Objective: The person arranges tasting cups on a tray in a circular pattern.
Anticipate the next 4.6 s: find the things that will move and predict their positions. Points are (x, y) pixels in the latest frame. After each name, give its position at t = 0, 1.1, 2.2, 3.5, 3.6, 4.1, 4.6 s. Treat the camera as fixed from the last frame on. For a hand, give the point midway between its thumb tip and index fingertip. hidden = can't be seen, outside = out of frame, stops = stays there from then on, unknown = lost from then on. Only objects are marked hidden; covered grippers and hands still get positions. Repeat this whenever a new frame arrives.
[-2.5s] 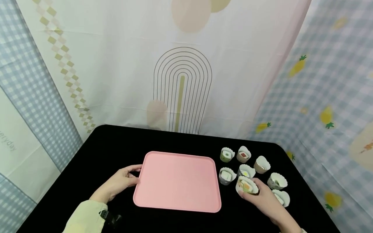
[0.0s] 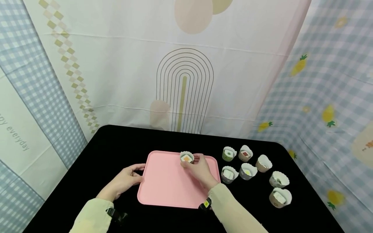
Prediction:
gray paper cup with white sushi: (229, 175) (229, 175) (229, 174) (230, 174) (230, 173) (211, 171) (204, 174)
right hand: (189, 158) (235, 172) (228, 176) (229, 175) (228, 173) (210, 172) (203, 173)

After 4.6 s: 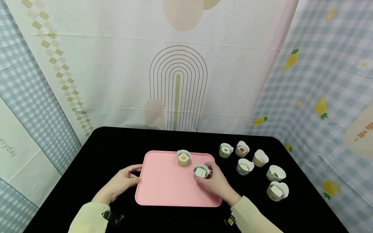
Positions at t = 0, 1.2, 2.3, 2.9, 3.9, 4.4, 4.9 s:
gray paper cup with white sushi: (202, 172) (197, 165) stops
gray paper cup with yellow-centered sushi: (245, 166) (245, 166) (245, 166) (245, 166) (234, 167) (212, 174) (204, 179)
right hand: (201, 171) (197, 161) (247, 156) (241, 166) (231, 166) (209, 174) (203, 178)

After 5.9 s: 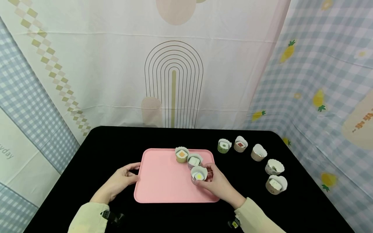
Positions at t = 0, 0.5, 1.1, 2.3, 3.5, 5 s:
brown paper cup with white sushi: (276, 184) (276, 184) hidden (276, 184) (216, 185) (192, 189)
right hand: (200, 173) (213, 170) (261, 165) (268, 186) (213, 185) (198, 193)

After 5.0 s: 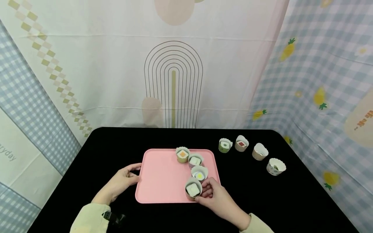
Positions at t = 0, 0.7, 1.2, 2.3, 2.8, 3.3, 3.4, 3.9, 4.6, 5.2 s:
white paper cup with green garnish: (276, 167) (276, 167) (276, 167) (276, 167) (276, 167) (274, 164) (274, 164) (274, 164) (271, 156) (214, 158)
right hand: (200, 193) (196, 193) (197, 193) (258, 159) (285, 156) (271, 165) (268, 166) (269, 166) (267, 156) (211, 157)

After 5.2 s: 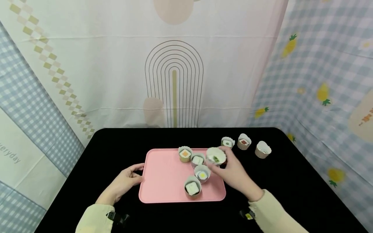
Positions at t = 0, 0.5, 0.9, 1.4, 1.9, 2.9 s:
white paper cup with green garnish: (216, 157) (183, 170) (176, 176) (174, 183) (175, 184) (176, 186)
right hand: (214, 156) (182, 168) (176, 175) (174, 182) (174, 182) (185, 172)

